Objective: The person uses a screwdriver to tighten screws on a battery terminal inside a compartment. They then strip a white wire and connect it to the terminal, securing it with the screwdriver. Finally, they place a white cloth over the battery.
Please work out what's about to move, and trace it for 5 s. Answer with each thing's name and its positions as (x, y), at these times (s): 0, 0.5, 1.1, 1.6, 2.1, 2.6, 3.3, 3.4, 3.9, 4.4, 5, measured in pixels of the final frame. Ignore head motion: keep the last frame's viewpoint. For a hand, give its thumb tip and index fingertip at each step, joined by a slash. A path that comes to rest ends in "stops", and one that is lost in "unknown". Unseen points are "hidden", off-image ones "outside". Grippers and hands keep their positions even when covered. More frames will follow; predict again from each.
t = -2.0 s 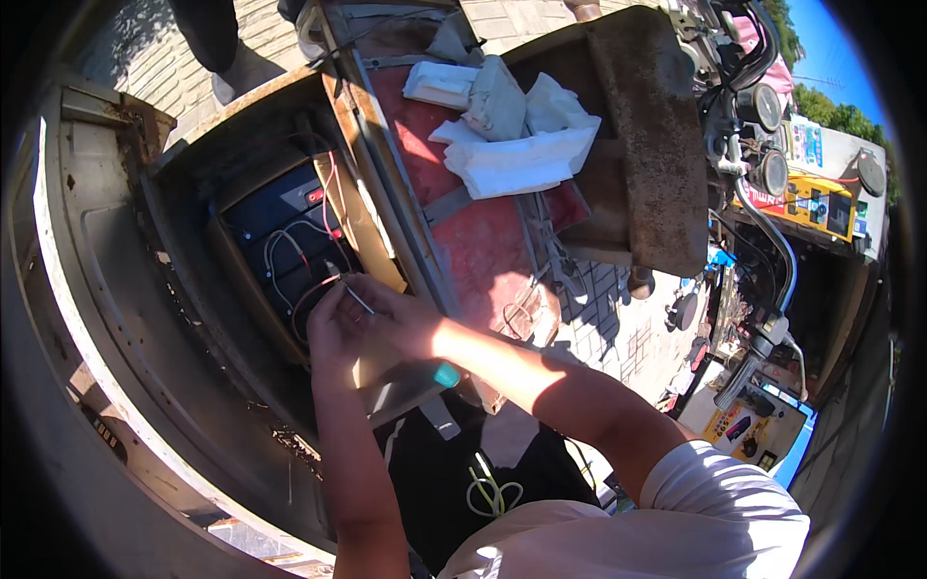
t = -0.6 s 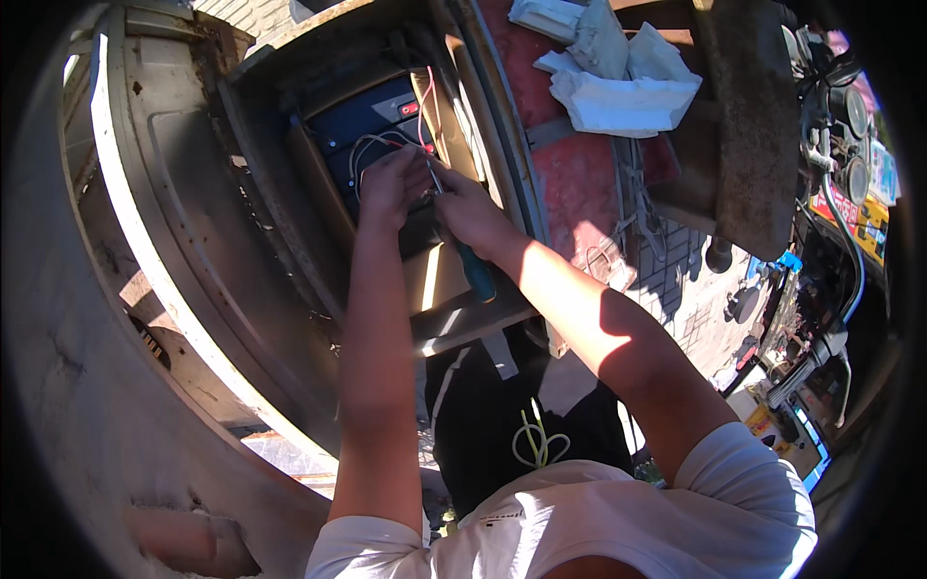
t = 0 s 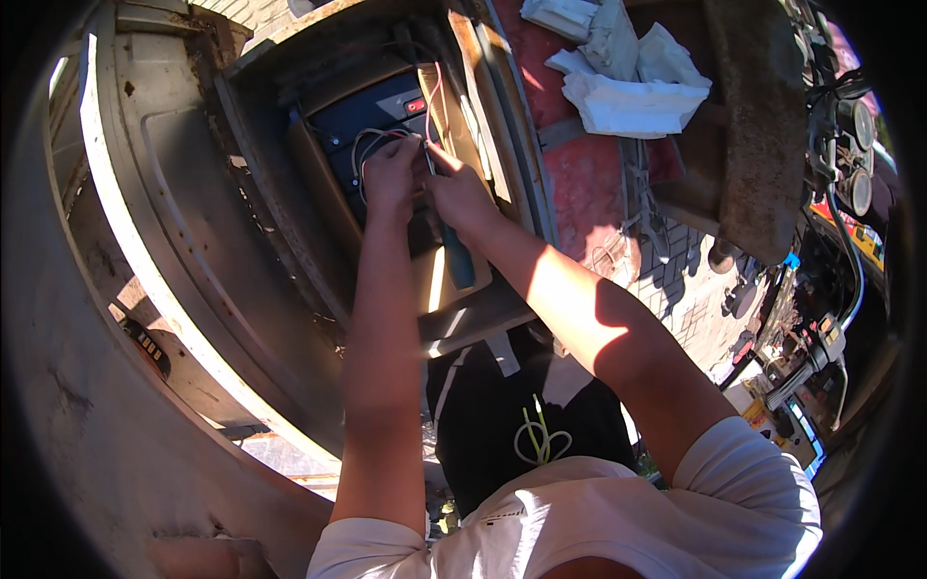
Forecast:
green-handled screwdriver: (446, 224) (417, 187) (416, 175) (434, 122) (429, 97) (432, 103) (438, 95) (438, 93) (450, 99) (435, 106) (518, 154)
left hand: (410, 135)/(420, 141) (400, 112)/(393, 112) (403, 110)/(402, 119) (465, 151)/(445, 132) (431, 112)/(412, 84) (419, 103)/(438, 85) (427, 93)/(451, 79) (421, 94)/(445, 79) (420, 95)/(444, 78) (421, 102)/(442, 89) (424, 107)/(442, 88)
right hand: (428, 180)/(417, 148) (400, 134)/(397, 145) (406, 132)/(403, 137) (410, 111)/(410, 121) (434, 106)/(426, 77) (443, 118)/(440, 90) (448, 108)/(442, 85) (446, 105)/(437, 83) (451, 100)/(451, 84) (447, 124)/(444, 108) (440, 123)/(445, 113)

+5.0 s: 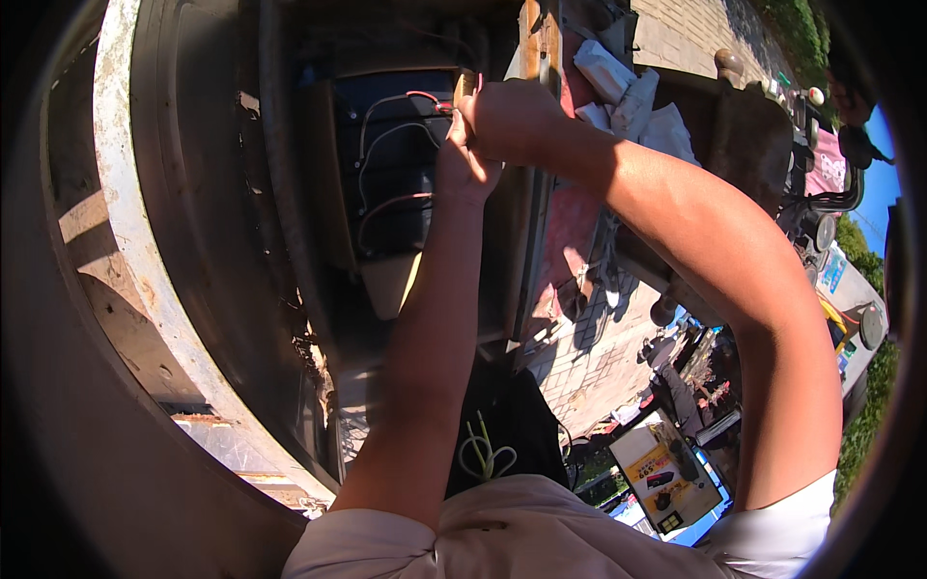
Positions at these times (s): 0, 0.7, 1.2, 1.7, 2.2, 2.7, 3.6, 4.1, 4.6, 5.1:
green-handled screwdriver: (533, 186) (586, 259) (588, 329) (570, 322) (563, 324) (533, 324) (454, 305) (558, 305) (679, 145) (725, 246)
long white foam block: (648, 169) (648, 169) (654, 206) (338, 190) (359, 206) (459, 320) (470, 296) (447, 281) (458, 274) (467, 291)
large white foam piece with holes: (665, 133) (665, 133) (665, 133) (665, 133) (665, 133) (665, 133) (665, 133) (665, 133) (652, 143) (687, 199)
left hand: (452, 111)/(476, 99) (585, 247)/(573, 214) (603, 204)/(606, 172) (327, 242)/(291, 228) (340, 236)/(309, 221) (391, 314)/(390, 277) (398, 266)/(396, 253) (409, 277)/(399, 273) (406, 274)/(403, 278) (377, 280)/(368, 284)
right hand: (475, 134)/(480, 126) (570, 271)/(571, 266) (574, 333)/(575, 344) (554, 332)/(561, 343) (547, 337)/(554, 343) (512, 334)/(515, 339) (451, 322)/(470, 281) (543, 309)/(545, 307) (651, 149)/(683, 144) (698, 235)/(723, 228)

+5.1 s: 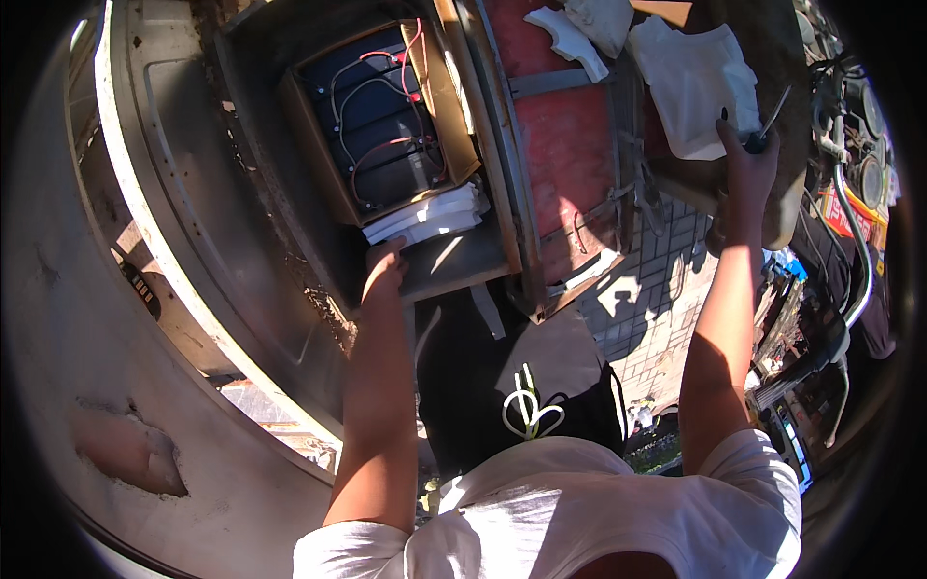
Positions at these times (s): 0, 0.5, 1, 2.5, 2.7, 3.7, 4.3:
green-handled screwdriver: (760, 135) (717, 301) (551, 291) (481, 293) (431, 306) (411, 255) (431, 258)
large white foam piece with holes: (695, 84) (650, 124) (446, 276) (386, 251) (365, 262) (360, 234) (366, 236)
left hand: (402, 236)/(397, 242) (378, 226)/(366, 226) (330, 154)/(336, 168) (302, 86)/(313, 98) (308, 95)/(313, 109) (377, 279)/(350, 251) (396, 291)/(373, 270)
right hand: (720, 123)/(755, 115) (743, 269)/(771, 207) (504, 326)/(535, 259) (426, 325)/(464, 262) (396, 332)/(432, 269) (388, 278)/(406, 218) (400, 279)/(430, 233)

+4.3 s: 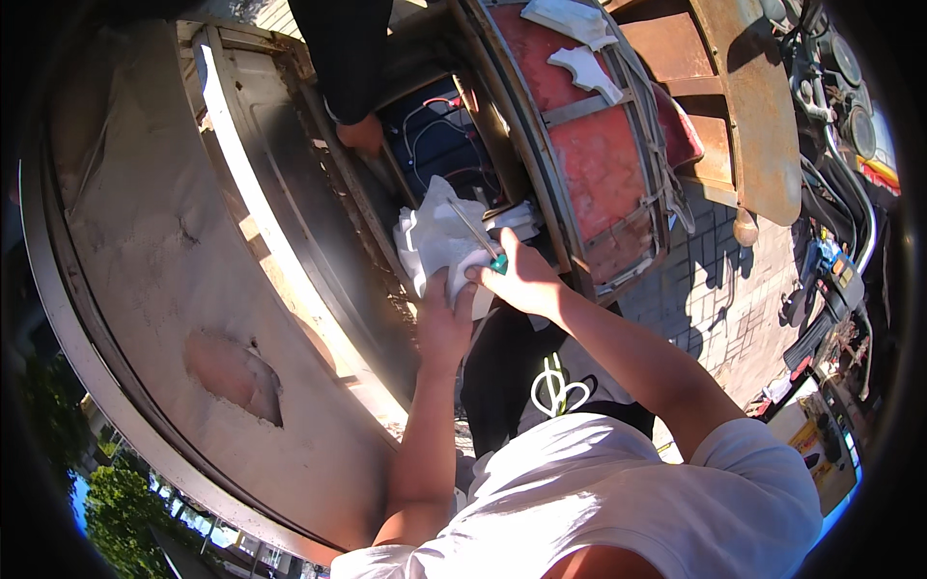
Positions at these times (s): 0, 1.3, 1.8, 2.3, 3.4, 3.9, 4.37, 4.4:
green-handled screwdriver: (494, 256) (532, 287) (477, 284) (639, 326) (659, 361) (644, 391) (543, 431) (544, 426)
large white foam piece with holes: (443, 240) (449, 198) (449, 175) (449, 175) (449, 175) (449, 175) hidden hidden
left hand: (468, 282)/(449, 267) (438, 293)/(430, 288) (425, 283)/(428, 284) (539, 287)/(534, 282) (662, 354)/(665, 341) (598, 293)/(591, 278) (637, 253)/(629, 252) (649, 255)/(641, 254)
right hand: (471, 271)/(492, 238) (516, 282)/(519, 284) (460, 298)/(469, 302) (630, 316)/(629, 321) (663, 345)/(658, 348) (647, 381)/(643, 380) (558, 427)/(552, 427) (555, 425)/(550, 425)

